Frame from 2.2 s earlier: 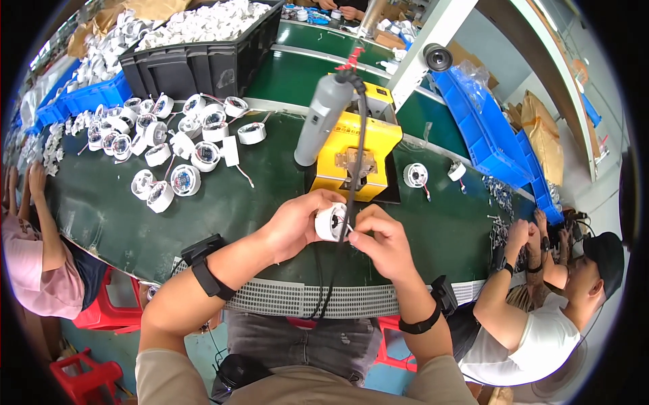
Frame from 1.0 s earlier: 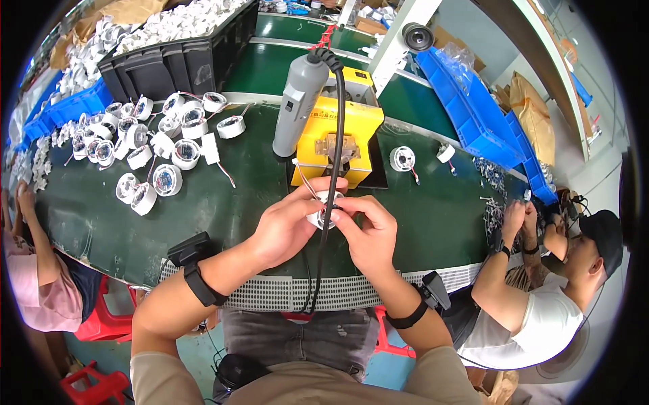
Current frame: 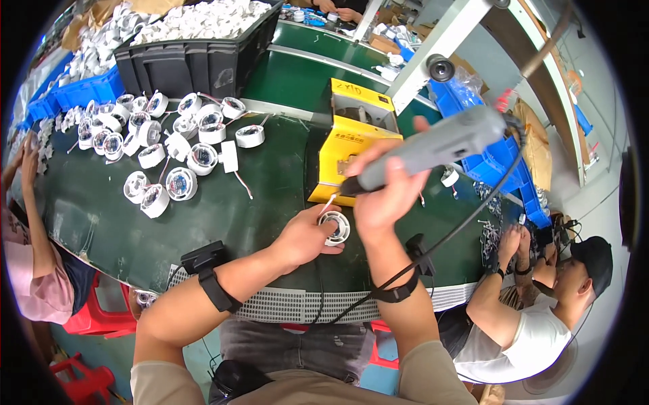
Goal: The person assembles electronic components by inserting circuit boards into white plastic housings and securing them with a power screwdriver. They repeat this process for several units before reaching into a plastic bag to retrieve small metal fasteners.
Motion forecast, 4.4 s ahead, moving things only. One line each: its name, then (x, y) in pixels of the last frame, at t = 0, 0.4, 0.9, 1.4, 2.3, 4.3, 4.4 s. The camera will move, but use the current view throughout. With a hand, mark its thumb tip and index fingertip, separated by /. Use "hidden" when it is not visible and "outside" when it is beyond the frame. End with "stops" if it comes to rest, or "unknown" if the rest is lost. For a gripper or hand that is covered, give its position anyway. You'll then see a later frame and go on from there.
gray power screwdriver: (426, 150) (436, 142) (437, 144) (422, 181) (340, 144) stops
round white housing with wires: (334, 228) (333, 227) (331, 225) (332, 225) (219, 148) (210, 181) (210, 181)
round white housing with wires: hidden hidden hidden hidden (409, 178) (335, 229) (336, 227)
left hand: (336, 223)/(342, 214) (336, 221)/(340, 214) (334, 218)/(338, 211) (335, 218)/(339, 210) (233, 151)/(214, 118) (336, 214)/(349, 196) (338, 215)/(350, 194)
right hand: (391, 152)/(411, 119) (410, 127)/(422, 118) (404, 137)/(412, 129) (385, 176)/(392, 156) (409, 173)/(427, 163) (362, 237)/(361, 223) (361, 234)/(361, 220)

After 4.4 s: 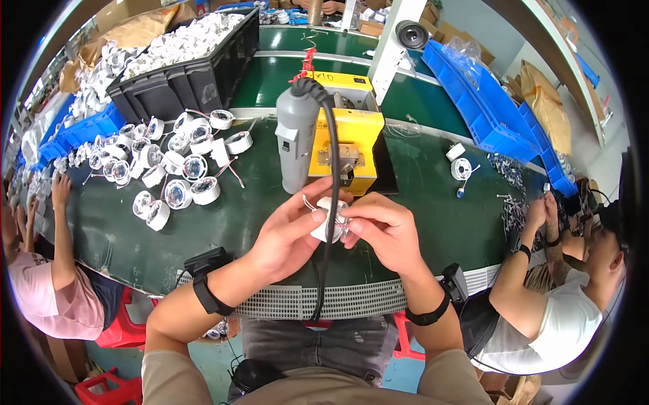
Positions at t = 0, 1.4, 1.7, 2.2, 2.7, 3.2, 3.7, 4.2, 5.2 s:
gray power screwdriver: (296, 137) (296, 137) (381, 116) (409, 105) (405, 162) (383, 165) (284, 124) stops
round white housing with wires: (330, 220) (323, 223) (320, 220) (324, 221) (322, 219) (322, 219) (262, 192) (197, 164) (197, 164)
round white housing with wires: (461, 169) (461, 169) (461, 169) (461, 169) (461, 169) (461, 169) (461, 169) (415, 191) (321, 216)
left hand: (317, 207)/(334, 184) (330, 221)/(333, 204) (324, 217)/(332, 206) (327, 219)/(333, 208) (325, 213)/(329, 206) (324, 211)/(328, 206) (261, 194)/(263, 177) (309, 240)/(303, 246) (316, 200)/(329, 197)
right hand: (349, 225)/(346, 210) (316, 175)/(340, 135) (338, 126)/(365, 97) (386, 102)/(395, 90) (380, 160)/(384, 136) (356, 167)/(363, 146) (432, 169)/(413, 134) (405, 202)/(419, 179) (343, 221)/(340, 217)

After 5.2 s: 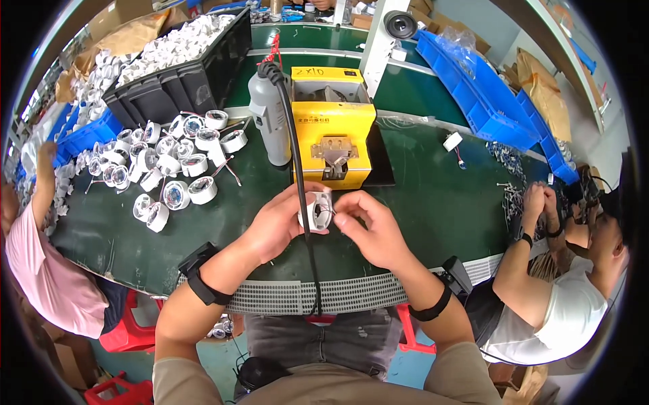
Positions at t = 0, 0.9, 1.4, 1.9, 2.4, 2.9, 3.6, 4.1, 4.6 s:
gray power screwdriver: (270, 117) (270, 117) (270, 117) (270, 117) (270, 117) (401, 86) (392, 93) (379, 149) (375, 154)
round white housing with wires: (317, 211) (323, 218) (320, 199) (328, 213) (325, 222) (325, 217) stops
left hand: (311, 194)/(325, 191) (320, 196)/(337, 195) (308, 190)/(322, 173) (321, 211)/(338, 176) (334, 218)/(338, 206) (328, 211)/(335, 202) (325, 208)/(333, 201) stops
right hand: (340, 214)/(336, 210) (331, 221)/(339, 220) (349, 218)/(347, 200) (340, 218)/(343, 203) (315, 185)/(335, 146) (366, 93)/(380, 75) (358, 105)/(371, 91) (348, 161)/(356, 133) (334, 174)/(341, 148)

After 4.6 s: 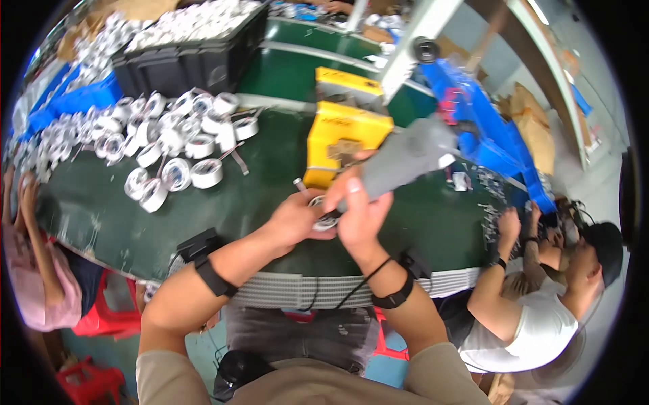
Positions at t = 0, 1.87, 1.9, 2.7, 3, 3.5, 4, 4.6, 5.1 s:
gray power screwdriver: (398, 164) (307, 116) (307, 116) (307, 116) (307, 116) (307, 116) (307, 116) (327, 108) (431, 118)
round white housing with wires: (322, 213) (218, 155) stops
round white housing with wires: (460, 181) (315, 212) (315, 213) (325, 208) (321, 200) (328, 209) (335, 215) (326, 232) (329, 223)
left hand: (326, 205)/(332, 201) (314, 202)/(340, 190) (314, 200)/(339, 189) (326, 198)/(341, 189) (318, 189)/(334, 180) (332, 207)/(349, 182) (346, 217)/(348, 177) (333, 218)/(338, 208) (328, 217)/(337, 210)
right hand: (351, 176)/(357, 153) (349, 218)/(352, 221) (346, 220)/(351, 223) (356, 213)/(361, 203) (367, 207)/(369, 201) (349, 214)/(350, 206) (343, 219)/(353, 198) (293, 154)/(324, 115) (392, 114)/(405, 102)

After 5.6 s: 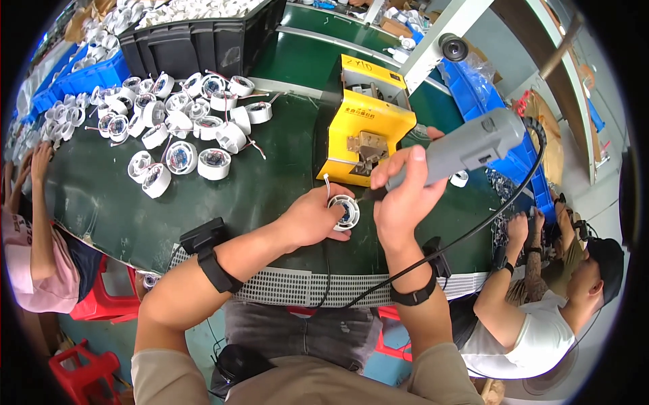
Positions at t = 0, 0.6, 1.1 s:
gray power screwdriver: (456, 152) (437, 165) (415, 166)
round white housing with wires: (343, 213) (343, 213) (242, 131)
left hand: (344, 208)/(352, 201) (345, 208)/(353, 202) (258, 145)/(240, 117)
right hand: (416, 145)/(424, 128) (390, 168)/(400, 148) (422, 170)/(426, 164)

